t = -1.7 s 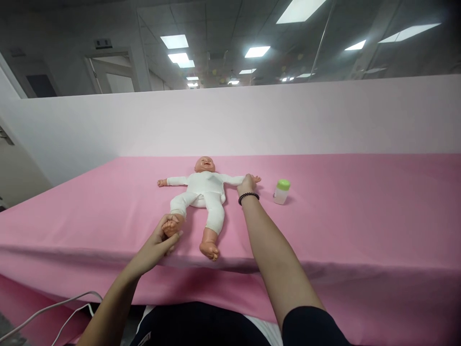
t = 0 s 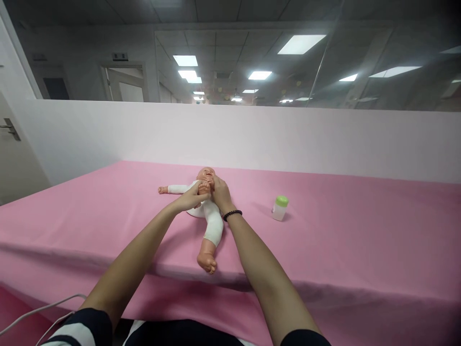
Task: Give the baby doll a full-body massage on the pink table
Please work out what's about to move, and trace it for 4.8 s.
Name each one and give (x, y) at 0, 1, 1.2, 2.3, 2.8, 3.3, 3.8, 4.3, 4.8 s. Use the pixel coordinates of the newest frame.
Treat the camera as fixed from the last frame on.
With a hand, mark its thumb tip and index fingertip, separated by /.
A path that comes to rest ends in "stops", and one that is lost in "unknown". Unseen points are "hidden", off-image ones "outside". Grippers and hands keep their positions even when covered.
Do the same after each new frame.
left hand: (211, 196)/(209, 189) (188, 221)/(185, 218) (204, 194)/(202, 190) (192, 219)/(191, 213) (205, 207)/(205, 199) (182, 250)/(182, 242) (206, 203)/(207, 193) (189, 241)/(190, 234) (170, 263)/(180, 253)
right hand: (208, 183)/(210, 179) (240, 180)/(244, 176) (214, 179)/(216, 177) (242, 181)/(246, 177) (212, 181)/(214, 178) unknown

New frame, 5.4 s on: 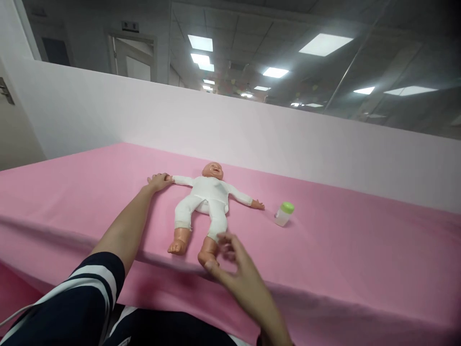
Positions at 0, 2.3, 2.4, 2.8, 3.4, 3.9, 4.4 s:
left hand: (175, 180)/(169, 178) (188, 171)/(187, 167) (193, 175)/(193, 170) (197, 180)/(197, 174) (193, 176)/(193, 171) (193, 176)/(194, 172) (185, 172)/(186, 167)
right hand: (209, 257)/(216, 236) (224, 237)/(215, 223) (221, 222)/(216, 208) (212, 220)/(208, 206) (217, 228)/(211, 215) (208, 230)/(203, 217) (218, 247)/(211, 237)

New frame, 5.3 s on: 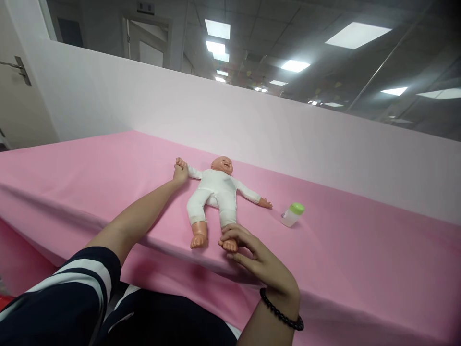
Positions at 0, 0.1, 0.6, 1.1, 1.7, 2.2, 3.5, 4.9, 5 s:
left hand: (187, 161)/(187, 159) (196, 168)/(196, 163) (206, 175)/(207, 171) (189, 162)/(188, 160) (206, 176)/(207, 169) (189, 161)/(188, 158) (183, 170)/(175, 158) (230, 197)/(229, 181) (229, 197)/(229, 181)
right hand: (230, 251)/(223, 244) (229, 229)/(222, 218) (212, 208)/(209, 197) (228, 247)/(221, 234) (215, 218)/(212, 205) (228, 246)/(221, 233) (213, 254)/(208, 241) unknown

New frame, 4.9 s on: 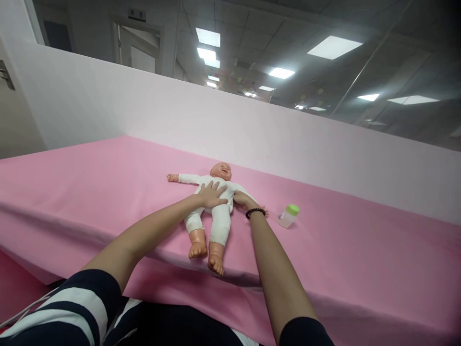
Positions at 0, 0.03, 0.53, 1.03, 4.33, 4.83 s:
left hand: (228, 202)/(227, 186) (228, 202)/(227, 186) (228, 203)/(228, 188) (230, 195)/(225, 175) unknown

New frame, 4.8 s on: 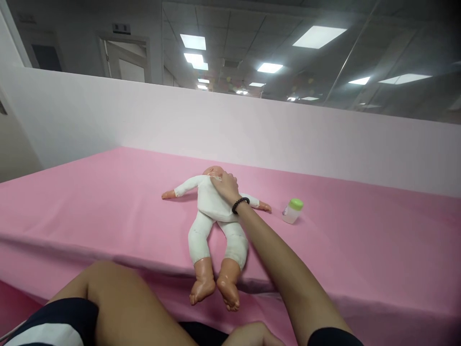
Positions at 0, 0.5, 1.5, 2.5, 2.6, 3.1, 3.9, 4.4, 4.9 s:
right hand: (211, 178)/(217, 176) (221, 181)/(220, 180) (216, 194)/(215, 197) (221, 204)/(218, 206) (220, 205)/(217, 206) (223, 208)/(220, 208) (223, 214)/(222, 212) (224, 208)/(218, 208) (224, 205)/(221, 205)

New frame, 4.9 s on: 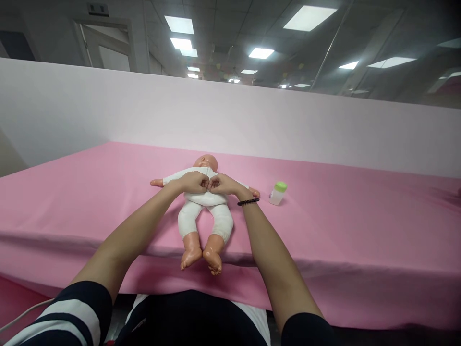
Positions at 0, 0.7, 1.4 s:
left hand: (204, 189)/(203, 188) (206, 179)/(205, 180) (204, 174)/(204, 172)
right hand: (213, 191)/(210, 191) (212, 182)/(210, 184) (212, 175)/(210, 177)

